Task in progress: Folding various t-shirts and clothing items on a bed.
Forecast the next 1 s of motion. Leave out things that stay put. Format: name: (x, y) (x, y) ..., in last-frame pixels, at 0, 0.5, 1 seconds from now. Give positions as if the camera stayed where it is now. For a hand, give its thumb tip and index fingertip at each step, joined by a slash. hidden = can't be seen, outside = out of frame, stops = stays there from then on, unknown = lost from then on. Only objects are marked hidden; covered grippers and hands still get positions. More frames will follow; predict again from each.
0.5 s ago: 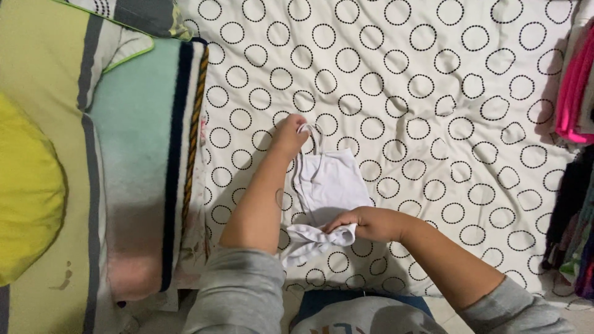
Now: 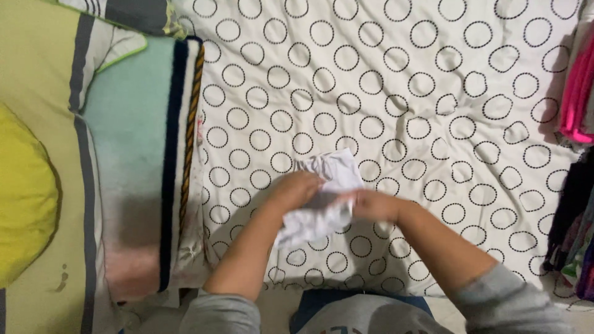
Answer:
white camisole top: (322, 195) (324, 182) (347, 207)
left hand: (318, 183)/(324, 183) (295, 167)/(285, 166) (331, 210)/(335, 211)
right hand: (346, 213)/(330, 206) (350, 149)/(362, 146) (373, 206)/(366, 198)

